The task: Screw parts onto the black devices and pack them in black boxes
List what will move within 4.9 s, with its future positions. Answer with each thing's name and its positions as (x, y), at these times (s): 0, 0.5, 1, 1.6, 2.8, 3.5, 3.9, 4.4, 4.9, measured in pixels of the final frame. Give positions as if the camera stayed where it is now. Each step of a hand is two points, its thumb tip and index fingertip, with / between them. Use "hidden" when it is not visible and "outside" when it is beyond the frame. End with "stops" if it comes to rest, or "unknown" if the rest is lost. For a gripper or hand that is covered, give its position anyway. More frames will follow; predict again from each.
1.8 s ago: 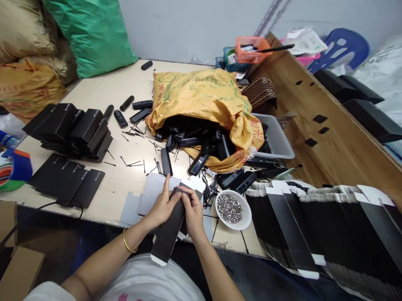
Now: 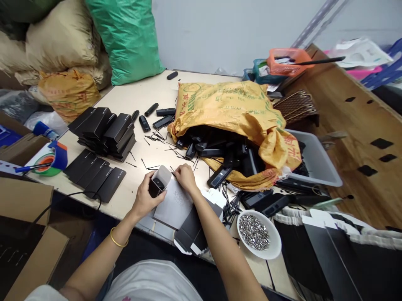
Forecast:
black cardboard box: (158, 183) (186, 186) (185, 191) (108, 167) hidden hidden hidden hidden hidden
black oblong device: (220, 175) (220, 175) (220, 175) (220, 175) (195, 182) (209, 199) (199, 197) (196, 196) (184, 192)
thin black pin: (174, 173) (196, 187) hidden hidden hidden hidden hidden hidden hidden
left hand: (162, 191)/(155, 173) (193, 194)/(182, 171) (194, 198)/(182, 170) (118, 168)/(107, 155) (196, 178)/(191, 173) (204, 188)/(209, 190) (199, 190)/(196, 186) (195, 190)/(194, 187) (190, 193)/(184, 183)
right hand: (174, 170)/(178, 172) (201, 186)/(197, 186) (188, 186)/(187, 182) (220, 207)/(214, 207) (245, 226)/(245, 224) (232, 219)/(230, 219) (219, 215)/(217, 217) (214, 213)/(213, 215) (222, 212)/(224, 206)

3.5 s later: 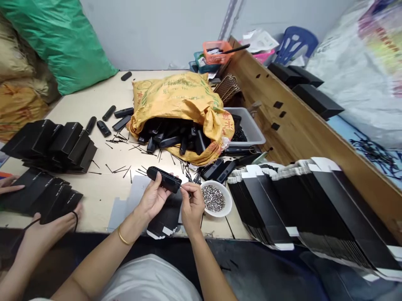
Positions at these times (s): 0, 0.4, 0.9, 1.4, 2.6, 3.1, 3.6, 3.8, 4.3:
black cardboard box: (166, 216) (166, 216) (166, 216) (166, 216) (166, 216) (166, 216) (166, 200) (152, 208) (146, 211)
black oblong device: (164, 179) (154, 179) (151, 180) (142, 179) (141, 184) (146, 173) (119, 165) stops
left hand: (160, 171)/(166, 172) (153, 174)/(154, 172) (150, 174)/(152, 173) (148, 179)/(144, 172) (98, 168)/(116, 170) (148, 182)/(149, 169) (169, 203)/(165, 180) (160, 185)/(173, 191) (152, 180)/(154, 174)
right hand: (184, 189)/(182, 189) (175, 190)/(173, 192) (170, 189)/(170, 192) (181, 187)/(183, 182) (147, 173)/(153, 175) (167, 168)/(172, 163) (178, 182)/(181, 183) (172, 177)/(177, 179) (156, 173)/(160, 181)

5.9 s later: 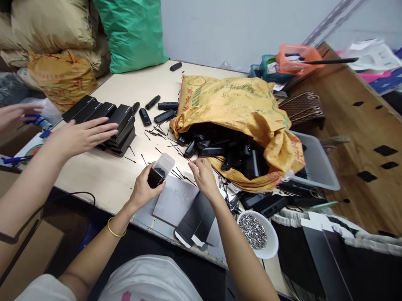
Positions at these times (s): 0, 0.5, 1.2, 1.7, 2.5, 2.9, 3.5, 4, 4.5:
black cardboard box: (158, 174) (184, 182) (183, 190) (139, 185) (110, 186) (110, 186) (110, 186) hidden hidden
black cardboard box: (196, 220) (196, 220) (196, 220) (196, 220) (196, 220) (200, 220) (198, 228) (190, 229) (170, 181)
thin black pin: (190, 163) (205, 173) hidden hidden hidden hidden hidden hidden hidden
left hand: (164, 181)/(158, 163) (185, 190)/(181, 164) (190, 196)/(179, 167) (147, 179)/(143, 166) (199, 180)/(196, 166) (213, 212)/(210, 199) (209, 202)/(199, 185) (202, 199)/(192, 177) (173, 186)/(167, 168)
right hand: (187, 165)/(183, 167) (210, 169)/(216, 161) (187, 185)/(185, 181) (209, 210)/(206, 203) (206, 207)/(217, 198) (221, 196)/(225, 200) (217, 197)/(217, 193) (216, 198)/(214, 195) (187, 151)/(193, 150)

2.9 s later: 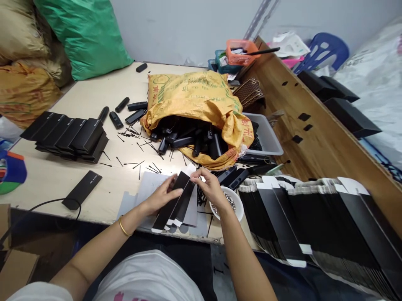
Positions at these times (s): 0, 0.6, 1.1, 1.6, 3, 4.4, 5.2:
black cardboard box: (174, 201) (172, 209) (167, 212) (145, 174) (122, 183) stops
black oblong device: (163, 145) (163, 145) (163, 145) (167, 144) (171, 175) (166, 178) (153, 173)
left hand: (183, 191)/(182, 182) (178, 184)/(171, 171) (173, 182)/(166, 167) (148, 178)/(140, 162) (176, 174)/(173, 169) (167, 175)/(165, 172) (153, 169)/(154, 170)
right hand: (190, 176)/(194, 179) (184, 178)/(186, 175) (185, 179)/(185, 177) (159, 144)/(165, 142) (221, 198)/(221, 202) (184, 194)/(180, 195) (188, 185)/(187, 186)

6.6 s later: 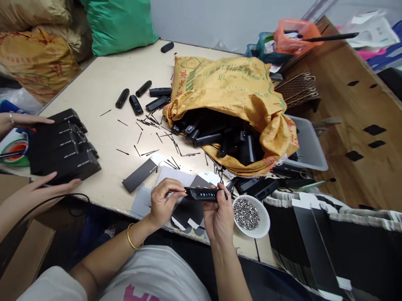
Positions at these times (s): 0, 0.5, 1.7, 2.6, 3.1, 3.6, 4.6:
black oblong device: (203, 194) (201, 195) hidden (201, 189) (190, 181) (196, 183) (186, 192)
left hand: (184, 192)/(184, 190) (183, 190)/(182, 191) (158, 174)/(151, 162) (189, 200)/(188, 184) (176, 189)/(183, 179) (186, 191)/(182, 177) (150, 169)/(154, 167)

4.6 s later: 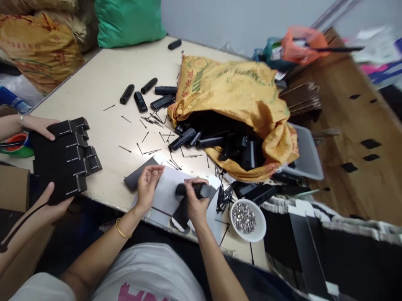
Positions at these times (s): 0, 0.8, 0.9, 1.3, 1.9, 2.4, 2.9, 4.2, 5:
black cardboard box: (138, 176) (138, 176) (145, 175) (187, 192) (183, 180) (200, 190) (199, 189) (117, 175) (117, 175)
black oblong device: (192, 191) (221, 186) (221, 184) (230, 200) hidden hidden hidden hidden hidden
black oblong device: (182, 140) (182, 140) (182, 140) (182, 140) (182, 140) (182, 140) (182, 140) (191, 150) (223, 187)
thin black pin: hidden hidden hidden hidden (196, 149) (217, 190) hidden hidden hidden
left hand: (157, 166)/(160, 164) (193, 188)/(189, 174) (169, 174)/(162, 158) (179, 193)/(193, 177) (185, 183)/(176, 159) (199, 190)/(203, 167) (206, 197)/(200, 166) (180, 154)/(176, 142) (203, 177)/(200, 170)
right hand: (194, 180)/(202, 181) (222, 185)/(218, 175) (227, 180)/(213, 178) (232, 205)/(235, 192) (198, 153)/(193, 153) (230, 193)/(216, 193) (203, 185)/(200, 178) (245, 200)/(238, 200) (253, 218)/(250, 217)

